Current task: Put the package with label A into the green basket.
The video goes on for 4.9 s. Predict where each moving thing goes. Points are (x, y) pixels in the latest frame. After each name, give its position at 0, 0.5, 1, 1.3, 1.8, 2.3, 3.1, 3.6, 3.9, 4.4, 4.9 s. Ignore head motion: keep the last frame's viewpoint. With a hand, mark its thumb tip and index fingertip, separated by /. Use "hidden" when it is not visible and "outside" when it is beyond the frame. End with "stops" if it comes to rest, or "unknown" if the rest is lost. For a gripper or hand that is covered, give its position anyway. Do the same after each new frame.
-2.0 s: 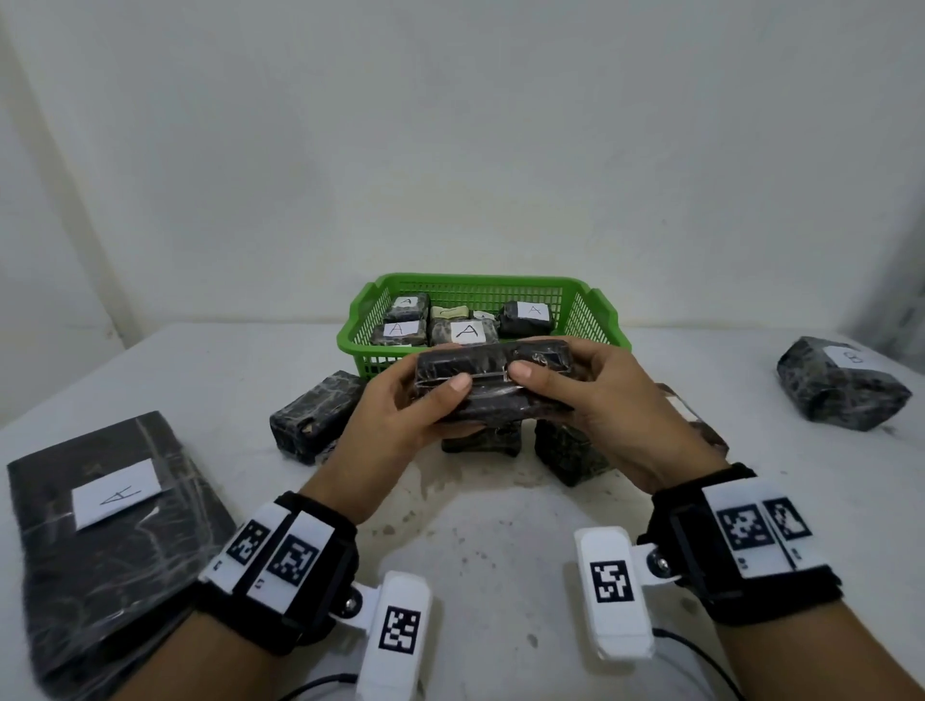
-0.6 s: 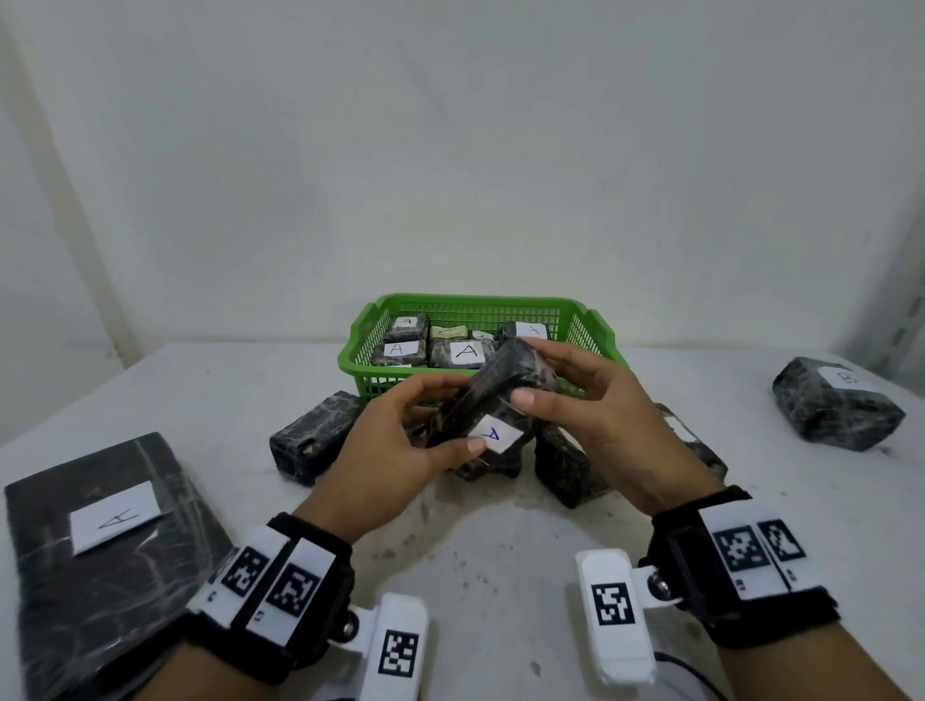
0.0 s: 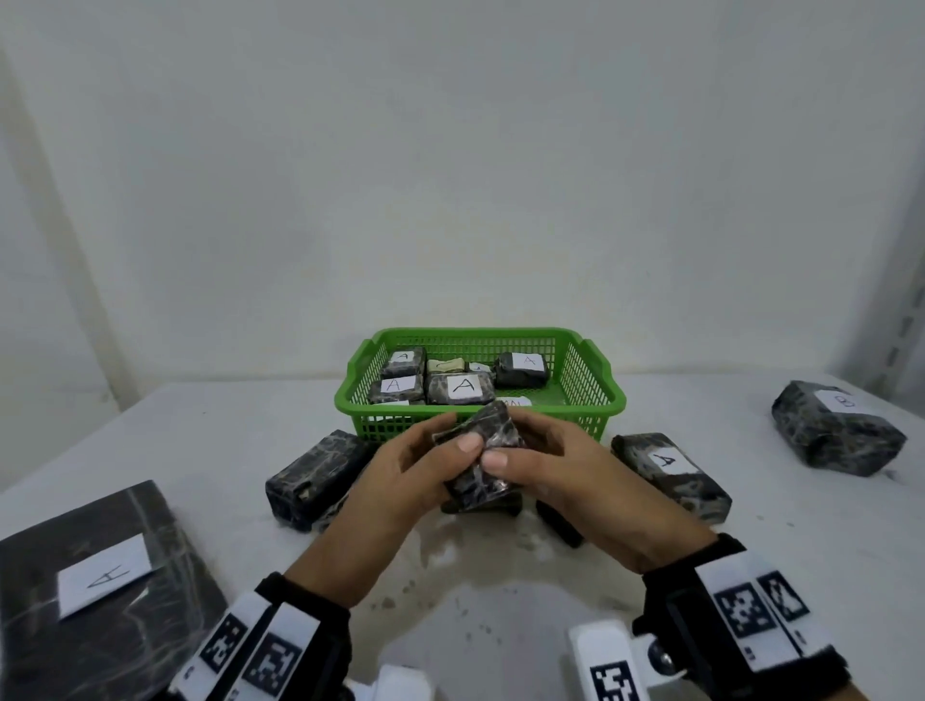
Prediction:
black wrapped package with blue A label: (480, 454) (475, 430) (477, 443) (457, 435) (479, 439) (480, 434) (552, 368) (513, 397) (492, 406) (486, 404) hidden
left hand: (474, 441)/(470, 412) (468, 433)/(463, 406) (470, 434)/(441, 382) (455, 455)/(427, 377) (476, 447)/(456, 394) (478, 480)/(444, 380) (400, 351)/(375, 337) (358, 382)/(356, 389) (360, 381)/(356, 386) (366, 383)/(358, 388) (353, 427)/(338, 423)
right hand: (478, 450)/(474, 411) (488, 451)/(476, 406) (495, 448)/(476, 417) (509, 401)/(473, 399) (487, 463)/(494, 376) (489, 484)/(491, 379) (583, 355)/(572, 360) (506, 383)/(534, 404) (494, 400)/(531, 400) (482, 380)/(511, 393) (386, 459)/(370, 391)

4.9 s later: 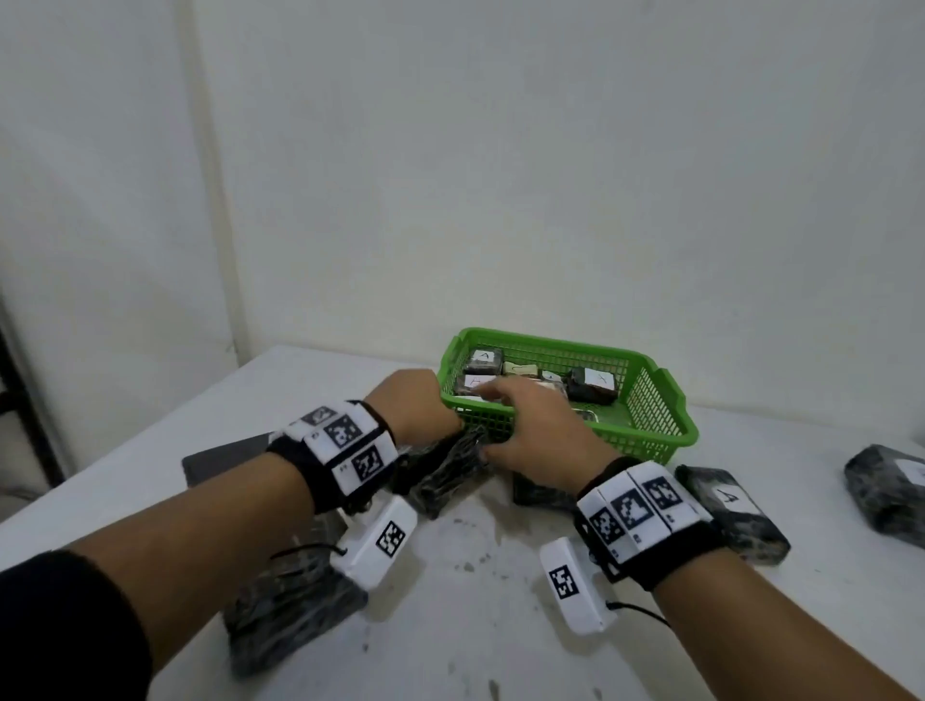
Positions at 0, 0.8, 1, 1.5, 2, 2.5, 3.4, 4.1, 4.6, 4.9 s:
slim black wrapped package with crumpled A label: (449, 473) (485, 420) (537, 399) (582, 393) (573, 412) (576, 425) (579, 432) (578, 423) (578, 435) (571, 432)
left hand: (457, 417)/(442, 411) (460, 394)/(455, 406) (499, 382)/(503, 393) (551, 387)/(546, 389) (536, 403)/(538, 409) (539, 415)/(538, 407) (551, 425)/(550, 413) (546, 437)/(538, 394) (545, 429)/(547, 407) (543, 418)/(542, 406)
right hand: (483, 450)/(474, 389) (497, 430)/(502, 401) (552, 404)/(548, 384) (600, 399)/(595, 385) (591, 425)/(596, 398) (588, 437)/(592, 401) (599, 432)/(596, 405) (606, 437)/(591, 413) (604, 430)/(592, 412) (600, 443)/(591, 405)

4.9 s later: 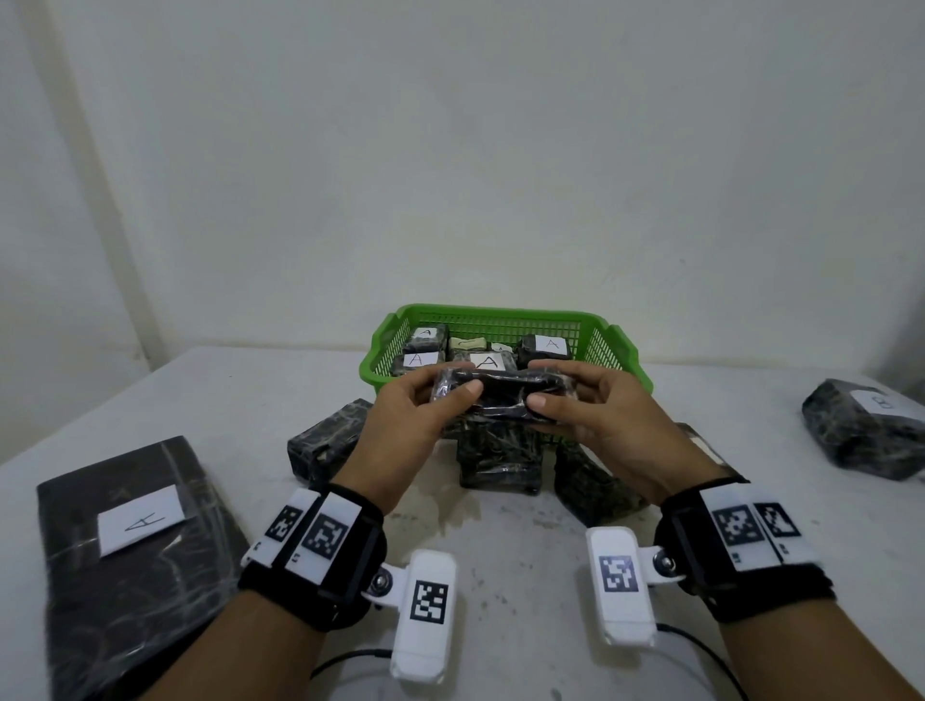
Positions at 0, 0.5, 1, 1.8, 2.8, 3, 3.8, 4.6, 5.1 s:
slim black wrapped package with crumpled A label: (503, 395) (522, 392) (516, 392) (515, 378) (512, 386) (511, 383) (510, 399) (507, 382) (508, 378)
left hand: (476, 385)/(477, 373) (498, 402)/(490, 368) (482, 409)/(486, 380) (519, 411)/(511, 358) (500, 377)/(487, 363) (491, 383)/(501, 371) (524, 433)/(482, 348) (519, 393)/(488, 337) (518, 434)/(483, 343)
right hand: (539, 404)/(531, 366) (540, 397)/(534, 376) (539, 403)/(539, 372) (542, 379)/(541, 325) (522, 376)/(488, 379) (533, 379)/(497, 368) (522, 377)/(496, 391) (523, 393)/(517, 352) (537, 421)/(515, 338)

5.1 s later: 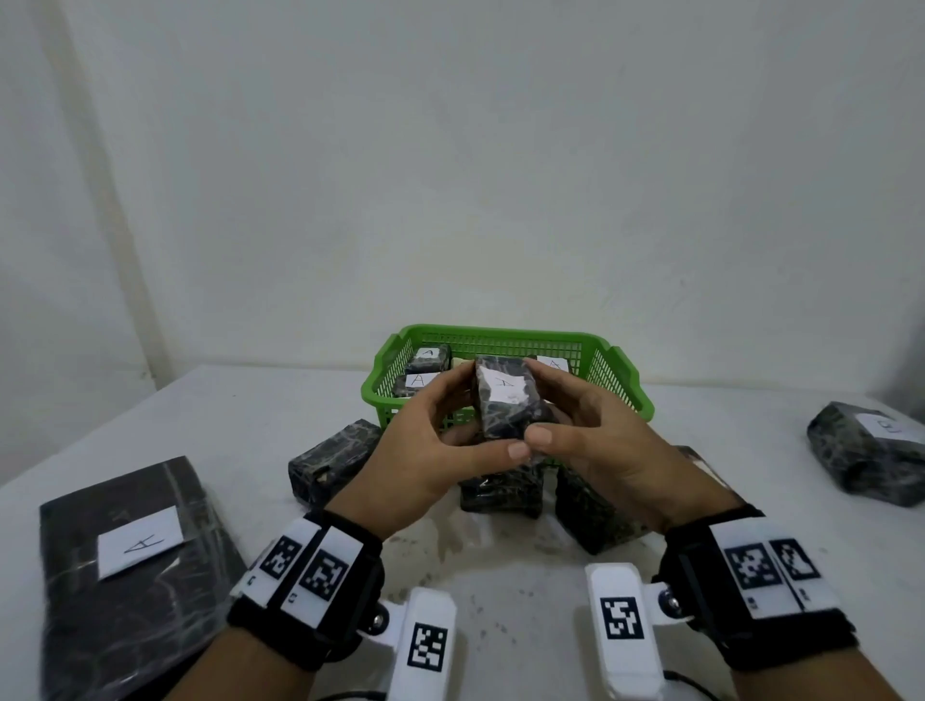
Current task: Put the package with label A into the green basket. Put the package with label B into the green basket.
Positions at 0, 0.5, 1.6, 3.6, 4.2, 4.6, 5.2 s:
slim black wrapped package with crumpled A label: (507, 400) (487, 384) (507, 355) (490, 343) (487, 353) stops
left hand: (517, 457)/(483, 365) (524, 426)/(444, 343) (395, 355)/(390, 361) (389, 357)/(383, 360) (393, 359)/(390, 359) (399, 329)/(378, 353) (430, 425)/(432, 367)
right hand: (535, 444)/(515, 361) (534, 388)/(503, 404) (532, 347)/(540, 342) (517, 344)/(523, 339) (498, 353)/(522, 357) (511, 283)/(530, 273) (448, 425)/(468, 348)

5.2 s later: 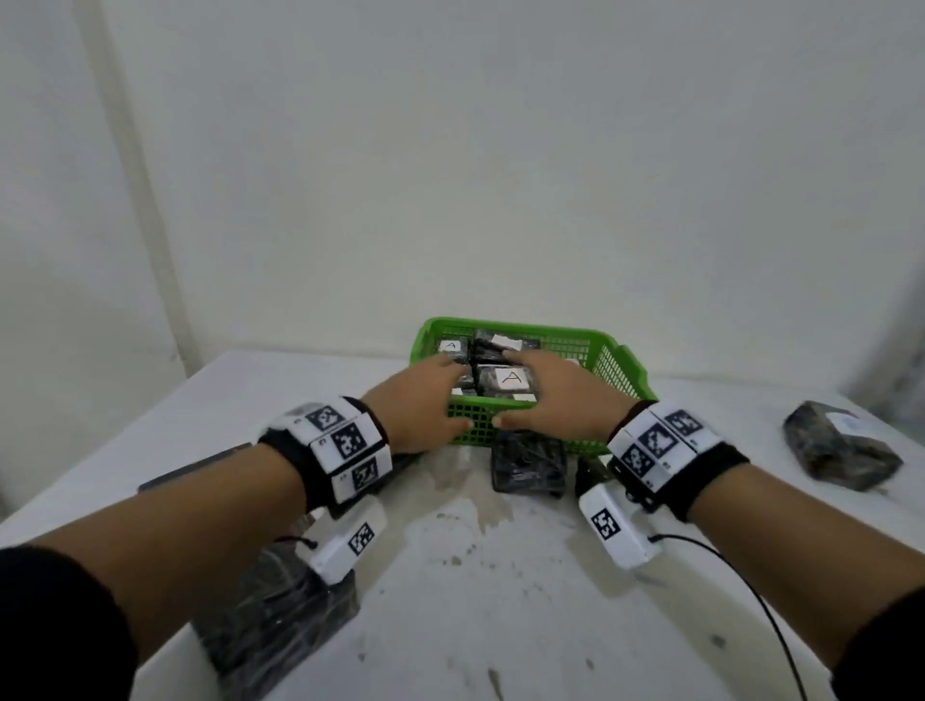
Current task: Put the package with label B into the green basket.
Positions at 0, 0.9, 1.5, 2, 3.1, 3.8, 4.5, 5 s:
square black wrapped package with B label: (529, 463) (544, 464) (539, 404) (541, 415) (551, 446) (549, 436) (554, 439) (552, 431)
left hand: (476, 421)/(473, 368) (538, 498)/(515, 447) (536, 408)/(530, 396) (541, 419)/(536, 410) (542, 440)/(536, 414) (540, 447)/(531, 407) (555, 437)/(545, 411) (551, 442)/(535, 401)
right hand: (492, 421)/(504, 351) (556, 499)/(546, 443) (553, 412)/(552, 391) (568, 426)/(549, 411) (568, 437)/(561, 413) (560, 440)/(560, 404) (573, 439)/(554, 410) (565, 449)/(563, 398)

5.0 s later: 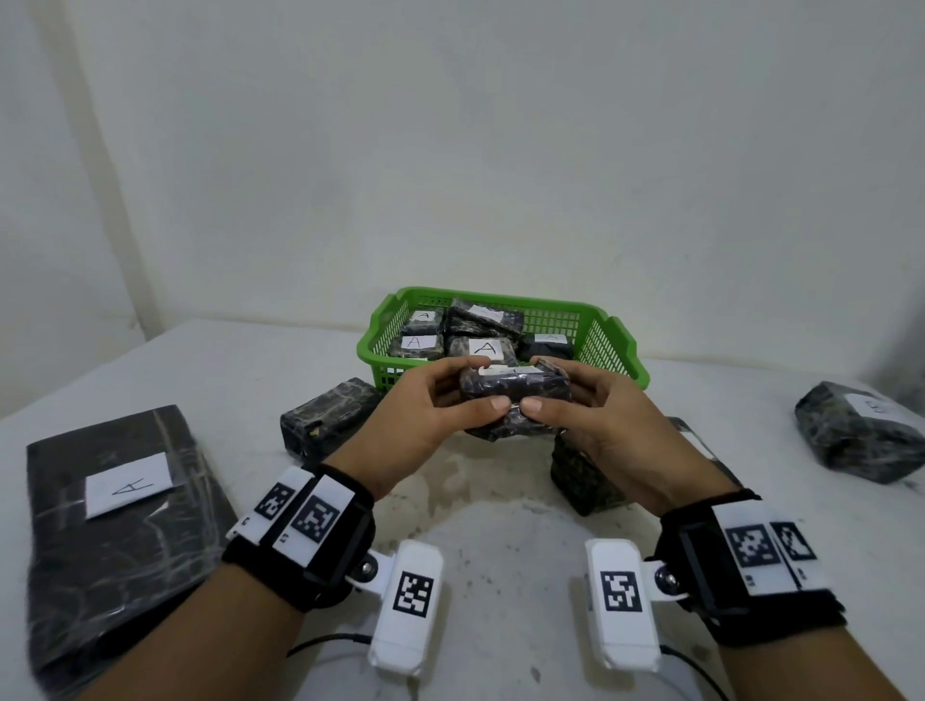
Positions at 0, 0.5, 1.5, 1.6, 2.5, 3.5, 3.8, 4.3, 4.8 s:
square black wrapped package with B label: (515, 397) (514, 401) (520, 414) (515, 403) (528, 371) (523, 386) (513, 393) (524, 393) (518, 366)
left hand: (507, 405)/(496, 362) (516, 430)/(505, 353) (496, 406)/(503, 376) (492, 398)/(496, 368) (508, 393)/(497, 347) (518, 412)/(498, 344) (496, 408)/(498, 352) (511, 390)/(494, 359) (513, 393)/(473, 333)
right hand: (520, 412)/(530, 361) (530, 397)/(519, 385) (530, 381)/(529, 370) (547, 360)/(532, 357) (544, 372)/(523, 367) (537, 385)/(526, 386) (534, 380)/(516, 372) (529, 386)/(521, 370) (548, 385)/(532, 361)

